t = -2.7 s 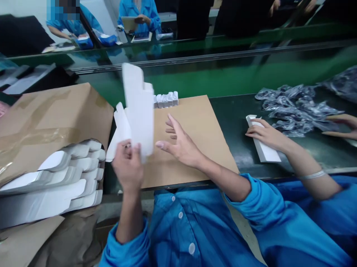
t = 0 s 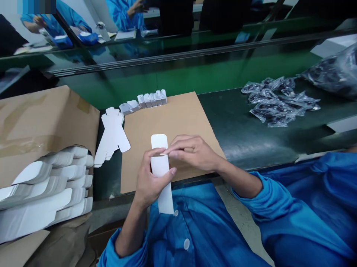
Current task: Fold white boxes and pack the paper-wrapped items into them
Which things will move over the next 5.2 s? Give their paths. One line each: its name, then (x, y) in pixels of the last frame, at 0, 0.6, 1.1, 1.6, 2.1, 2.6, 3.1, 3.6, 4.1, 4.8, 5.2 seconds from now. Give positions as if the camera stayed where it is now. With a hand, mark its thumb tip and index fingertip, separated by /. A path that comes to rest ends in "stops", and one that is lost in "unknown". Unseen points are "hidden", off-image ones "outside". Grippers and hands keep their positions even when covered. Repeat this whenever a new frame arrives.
white cardboard box: (162, 177) (163, 174) (157, 175) (144, 160) (147, 162) (154, 158) (161, 158) (162, 159) (160, 167) (238, 150) (238, 150)
small paper-wrapped item: (125, 108) (125, 108) (125, 108) (125, 108) (156, 120) (186, 132) (194, 158) (182, 152) hidden hidden hidden
left hand: (173, 166)/(161, 151) (172, 165)/(157, 152) (170, 165)/(144, 141) (132, 146)/(123, 139) (170, 163)/(167, 150) (168, 164)/(166, 149) (170, 165)/(184, 167) (170, 164)/(180, 162) (179, 169)/(191, 162) (126, 141)/(103, 132) (122, 142)/(111, 133)
right hand: (170, 149)/(166, 150) (159, 156)/(161, 151) (160, 162)/(156, 161) (171, 167)/(160, 153) (115, 112)/(112, 106) (181, 127)/(186, 122) (196, 160)/(189, 150) (185, 159)/(179, 146) (178, 164)/(173, 142) (179, 143)/(173, 135) (123, 132)/(132, 114)

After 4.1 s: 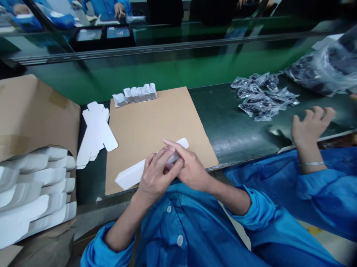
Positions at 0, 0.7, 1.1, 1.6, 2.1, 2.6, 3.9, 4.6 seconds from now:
white cardboard box: (150, 166) (232, 144) (232, 144) (232, 144) (232, 144) (232, 144) (232, 144) hidden
white cardboard box: (102, 128) (101, 128) (105, 130) (142, 150) (154, 176) (162, 156) (152, 177) (155, 176)
left hand: (172, 166)/(184, 158) (114, 138)/(88, 129) (109, 139)/(97, 130) (95, 175)/(98, 151) (125, 164)/(123, 158) (135, 165)/(134, 157) (163, 167)/(148, 151) (168, 165)/(146, 152)
right hand: (170, 160)/(165, 138) (172, 139)/(165, 130) (109, 128)/(119, 109) (156, 156)/(134, 140) (156, 182)/(147, 171) (159, 165)/(149, 147) (161, 157)/(154, 154) (147, 154)/(147, 152)

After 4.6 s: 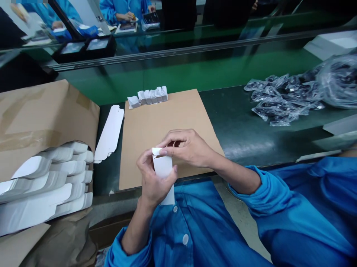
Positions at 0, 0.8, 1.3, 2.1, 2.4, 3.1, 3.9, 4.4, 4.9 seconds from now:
white cardboard box: (164, 175) (163, 182) (153, 177) (146, 175) (146, 175) (148, 162) (147, 164) (208, 134) (231, 135)
white cardboard box: (109, 133) (109, 133) (109, 133) (109, 133) (109, 133) (109, 133) (109, 133) (109, 133) (129, 119)
small paper-wrapped item: (134, 102) (134, 102) (134, 102) (150, 116) (184, 131) (182, 150) (173, 151) hidden hidden
left hand: (176, 165)/(156, 152) (171, 168)/(159, 146) (155, 155)/(138, 139) (130, 155)/(132, 142) (138, 177)/(156, 166) (163, 160)/(174, 157) (162, 164)/(176, 160) (145, 142)/(139, 128) (131, 143)/(129, 137)
right hand: (157, 153)/(157, 151) (165, 168)/(158, 158) (146, 155)/(136, 146) (148, 114)/(143, 110) (188, 137)/(180, 123) (189, 150)/(181, 144) (180, 154)/(170, 141) (218, 119)/(215, 109) (166, 142)/(165, 128)

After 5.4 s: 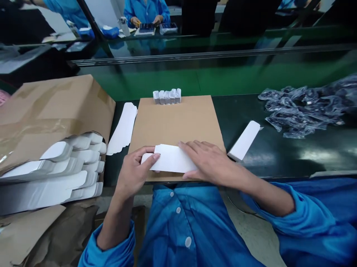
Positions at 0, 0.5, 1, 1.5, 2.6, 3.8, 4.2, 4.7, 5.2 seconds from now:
white cardboard box: (178, 159) (182, 158) (163, 159) (162, 164) (176, 173) (162, 158) (165, 157) (167, 158) (219, 144)
small paper-wrapped item: (156, 97) (156, 97) (156, 97) (156, 97) (156, 97) (156, 97) (196, 137) (179, 155) hidden
left hand: (159, 152)/(158, 150) (152, 153)/(151, 151) (175, 149)/(152, 134) (171, 159)/(157, 139) (180, 164)/(168, 140) (177, 165)/(175, 146) (172, 160)/(188, 157) (171, 162)/(184, 162) (160, 142)/(157, 127)
right hand: (183, 171)/(178, 147) (186, 159)/(179, 148) (170, 174)/(169, 147) (168, 166)/(160, 145) (175, 158)/(168, 157) (193, 119)/(193, 111) (201, 142)/(197, 134) (187, 156)/(178, 140) (232, 124)/(227, 116)

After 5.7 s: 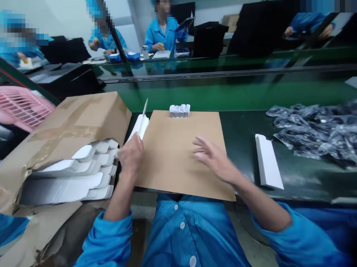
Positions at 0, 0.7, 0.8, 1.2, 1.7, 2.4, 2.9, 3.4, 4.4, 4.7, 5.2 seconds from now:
white cardboard box: (140, 126) (190, 169) (191, 169) (182, 150) (178, 176) (184, 181) (183, 180) (174, 175) (170, 167) stops
small paper-wrapped item: (172, 111) (172, 111) (172, 111) (172, 111) (172, 111) (172, 111) (172, 111) (172, 111) (196, 133) (202, 140) (204, 136)
left hand: (144, 142)/(142, 141) (169, 166)/(168, 162) (165, 164)/(165, 162) (173, 167)/(160, 146) (185, 169)/(179, 157) (191, 173)/(176, 145) (187, 171)/(175, 145) (175, 156)/(165, 142) (185, 168)/(190, 156) (182, 169)/(195, 169) (184, 170)/(192, 174)
right hand: (197, 152)/(194, 139) (191, 181)/(186, 159) (191, 178)/(186, 160) (193, 165)/(191, 147) (191, 150)/(185, 148) (182, 158)/(183, 158) (184, 165)/(179, 162) (177, 145)/(170, 138) (198, 136)/(196, 126) (203, 138)/(201, 135) (207, 133)/(206, 129)

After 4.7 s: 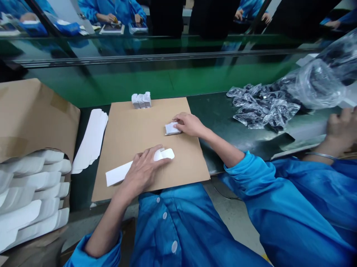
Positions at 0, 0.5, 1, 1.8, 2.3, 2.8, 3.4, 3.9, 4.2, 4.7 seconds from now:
white cardboard box: (139, 167) (140, 168) (135, 168) (176, 144) (215, 141) (215, 141) (215, 141) (215, 141) (215, 141) hidden
white cardboard box: (90, 140) (90, 140) (90, 140) (90, 140) (89, 128) (138, 161) (159, 162) (132, 155) (143, 173) (144, 180)
small paper-wrapped item: (173, 128) (175, 125) (166, 156) hidden hidden hidden hidden hidden hidden hidden
brown cardboard sheet: (150, 145) (150, 145) (150, 145) (149, 150) (146, 151) stops
left hand: (156, 164)/(170, 160) (158, 164)/(167, 165) (155, 165)/(165, 165) (138, 142)/(127, 124) (97, 135)/(80, 126) (122, 161)/(90, 143) (125, 169)/(125, 161) (138, 165)/(105, 145) (149, 158)/(133, 143) (153, 160)/(142, 149)
right hand: (174, 127)/(171, 124) (178, 121)/(176, 117) (170, 157)/(163, 151) (200, 125)/(198, 110) (170, 136)/(161, 127) (140, 157)/(138, 156) (158, 171)/(146, 154) (155, 165)/(149, 146) (144, 166)/(136, 148) (135, 145)/(142, 144)

